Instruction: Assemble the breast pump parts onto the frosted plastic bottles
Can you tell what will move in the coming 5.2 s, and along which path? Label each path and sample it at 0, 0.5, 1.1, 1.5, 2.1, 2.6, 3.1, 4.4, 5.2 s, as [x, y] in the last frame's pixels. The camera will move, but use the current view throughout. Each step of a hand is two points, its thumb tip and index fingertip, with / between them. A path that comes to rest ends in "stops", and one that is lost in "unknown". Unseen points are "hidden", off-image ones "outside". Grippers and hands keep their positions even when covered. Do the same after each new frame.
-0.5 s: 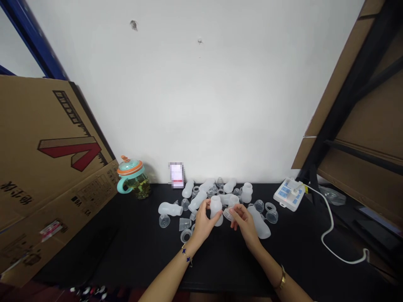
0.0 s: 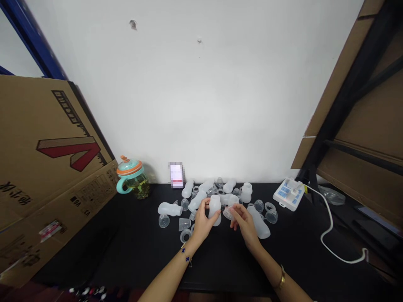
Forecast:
left hand: [218, 210]/[212, 200] [218, 212]/[213, 201] [218, 212]/[213, 201] [218, 213]/[214, 203] [219, 213]/[213, 202] [220, 211]/[214, 202] [221, 214]/[216, 202] [222, 214]/[218, 203] [224, 219]/[222, 206]
right hand: [231, 208]/[231, 209] [232, 207]/[229, 208] [233, 207]/[229, 208] [233, 208]/[229, 207] [230, 209]/[230, 210] [232, 208]/[230, 209] [235, 207]/[233, 207] [240, 203]/[239, 209] [238, 204]/[237, 202]

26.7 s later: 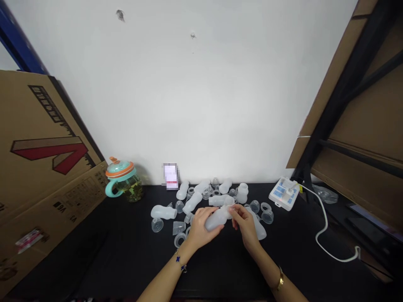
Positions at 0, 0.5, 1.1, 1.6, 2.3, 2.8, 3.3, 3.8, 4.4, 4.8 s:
right hand: [230, 208]/[230, 209] [230, 208]/[231, 210] [229, 208]/[232, 211] [230, 208]/[233, 213] [230, 208]/[235, 216] [230, 207]/[229, 207] [230, 209]/[226, 206] [230, 209]/[226, 207] [229, 208]/[227, 211] [230, 208]/[229, 214]

